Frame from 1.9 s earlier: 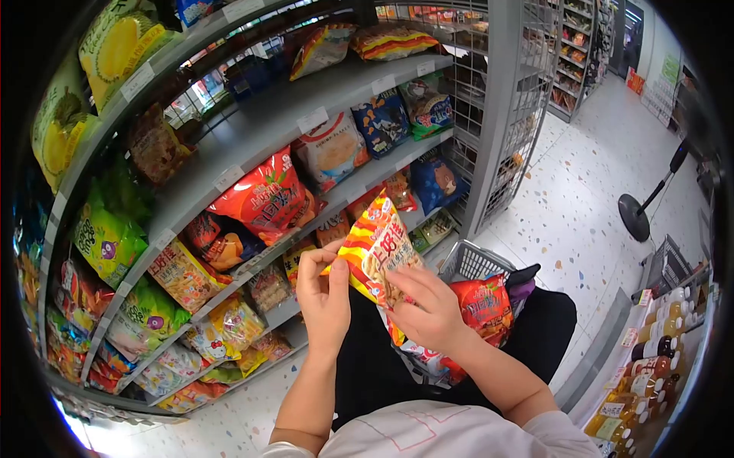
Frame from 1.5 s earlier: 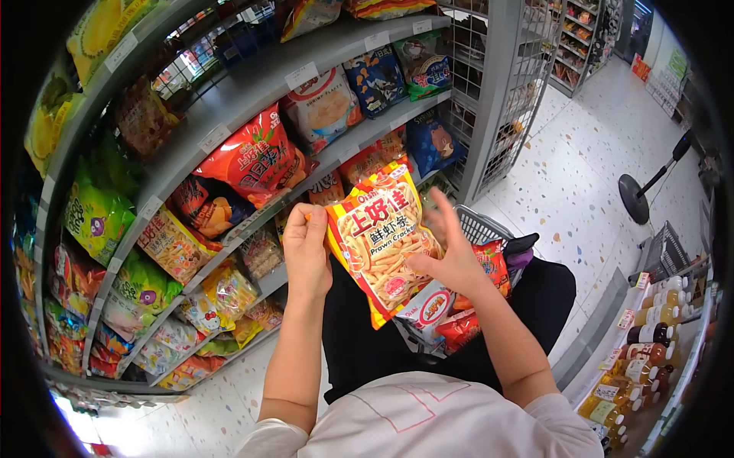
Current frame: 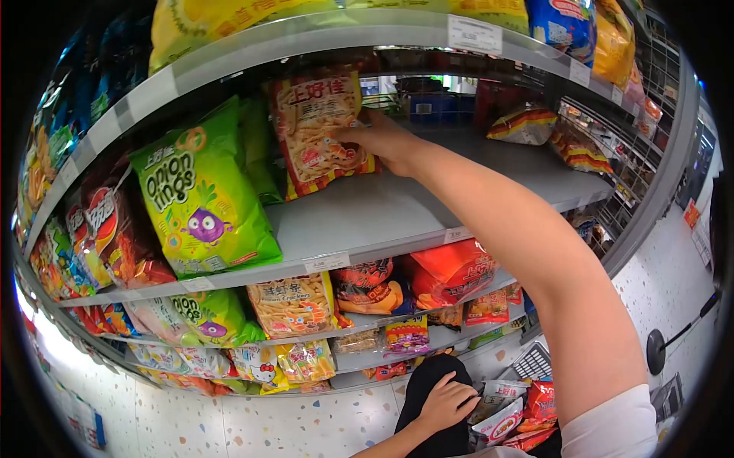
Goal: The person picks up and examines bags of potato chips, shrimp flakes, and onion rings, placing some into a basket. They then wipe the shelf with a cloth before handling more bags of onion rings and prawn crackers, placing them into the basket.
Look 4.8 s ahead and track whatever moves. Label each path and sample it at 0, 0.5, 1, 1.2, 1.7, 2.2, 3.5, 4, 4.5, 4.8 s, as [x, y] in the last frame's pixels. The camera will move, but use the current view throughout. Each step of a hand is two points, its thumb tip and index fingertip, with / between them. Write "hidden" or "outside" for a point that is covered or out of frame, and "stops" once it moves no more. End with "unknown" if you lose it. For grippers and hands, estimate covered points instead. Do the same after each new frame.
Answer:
yellow and red prawn cracker bag: [522, 126] [522, 126] [537, 120] [585, 162] [616, 298] [620, 322] [610, 329] [546, 227] [340, 141] [320, 145]
left hand: [476, 399]/[473, 396] [479, 396]/[477, 395] [481, 395]/[480, 395] [497, 384]/[496, 380] [607, 394]/[600, 391] [619, 407]/[611, 409] [538, 393]/[541, 392] [464, 404]/[473, 394] [478, 419]/[476, 410] [477, 417]/[476, 408]
right hand: [333, 136]/[342, 123] [541, 112]/[541, 106] [595, 115]/[595, 113] [646, 146]/[638, 151] [663, 258]/[655, 264] [656, 282]/[649, 287] [633, 341]/[623, 293] [577, 231]/[553, 189] [356, 144]/[348, 116] [338, 146]/[354, 106]

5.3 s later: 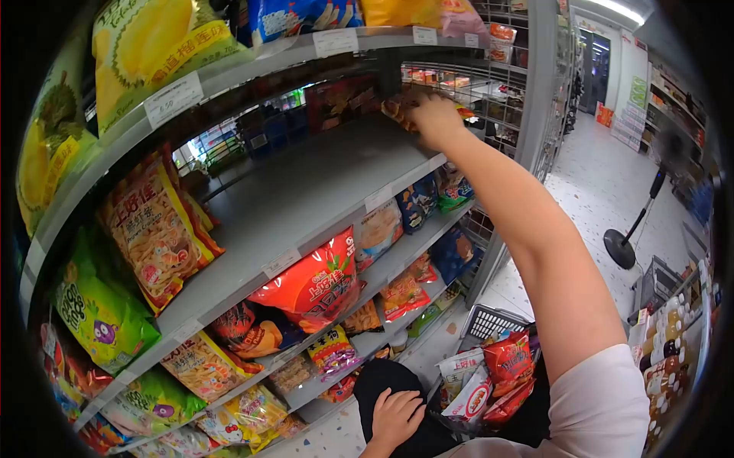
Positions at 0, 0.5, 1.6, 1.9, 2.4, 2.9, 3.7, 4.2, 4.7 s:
yellow and red prawn cracker bag: [404, 112] [405, 109] [499, 327] [477, 338] [465, 379] [476, 362] [490, 367] [403, 380] [169, 219]
left hand: [423, 408]/[420, 402] [424, 406]/[423, 402] [501, 401]/[489, 373] [435, 364]/[434, 355] [457, 326]/[455, 333] [463, 305]/[459, 309] [496, 306]/[492, 312] [335, 342]/[342, 310] [183, 408]/[176, 395]
right hand: [420, 133]/[409, 116] [414, 97]/[412, 96] [564, 259]/[553, 258] [551, 347]/[549, 339] [530, 385]/[517, 387] [537, 381]/[533, 391] [532, 420]/[534, 407] [468, 410]/[409, 370] [142, 250]/[155, 204]

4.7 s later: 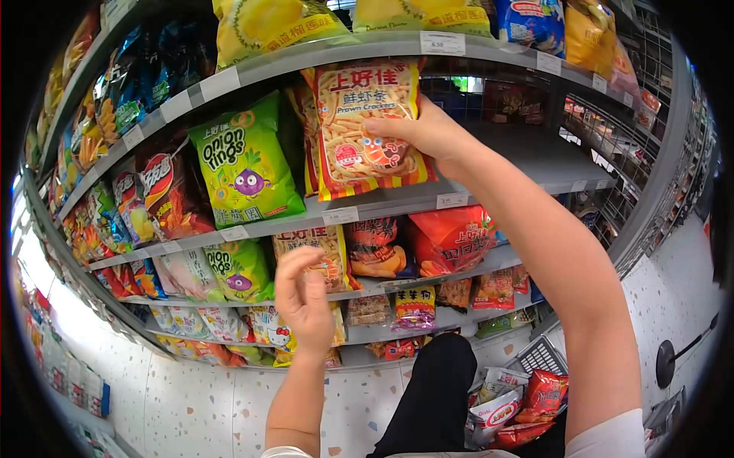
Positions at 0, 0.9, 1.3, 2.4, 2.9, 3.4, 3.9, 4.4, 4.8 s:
yellow and red prawn cracker bag: [367, 126] [342, 136] [344, 148] stops
red chip bag with pink back: [522, 434] [522, 434] [522, 434] [522, 434] [522, 434] [529, 435] [551, 426] [520, 390] [524, 390]
red chip bag with pink back: [547, 392] [547, 392] [547, 392] [547, 392] [546, 390] [550, 390] [557, 391] [579, 395] [579, 395]
left hand: [314, 271]/[316, 256] [356, 210]/[331, 170] [384, 283]/[370, 254] [476, 346]/[472, 340] [515, 420]/[518, 409] [508, 439]/[519, 426] [543, 401]/[546, 398] [543, 339]/[548, 339] [546, 338]/[557, 337]
right hand: [368, 129]/[377, 106] [387, 98]/[380, 126] [482, 130]/[483, 151] [552, 401]/[554, 400] [572, 389]/[578, 385] [553, 409]/[563, 399] [571, 403]/[569, 400] [545, 423]/[544, 402] [543, 429]/[547, 405]

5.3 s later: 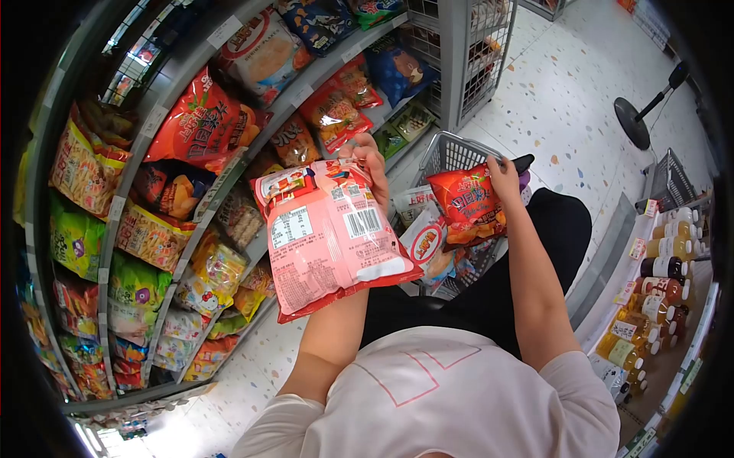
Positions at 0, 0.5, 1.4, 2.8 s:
red chip bag with pink back: [329, 235] [299, 256] [291, 268] [347, 278]
red chip bag with pink back: [467, 199] [503, 197] [559, 201] [424, 228]
left hand: [339, 153]/[356, 140] [288, 187]/[315, 160] [299, 187]/[314, 177] [359, 205]/[364, 212]
right hand: [491, 156]/[497, 158] [526, 144]/[517, 147] [548, 145]/[542, 146] [410, 176]/[418, 182]

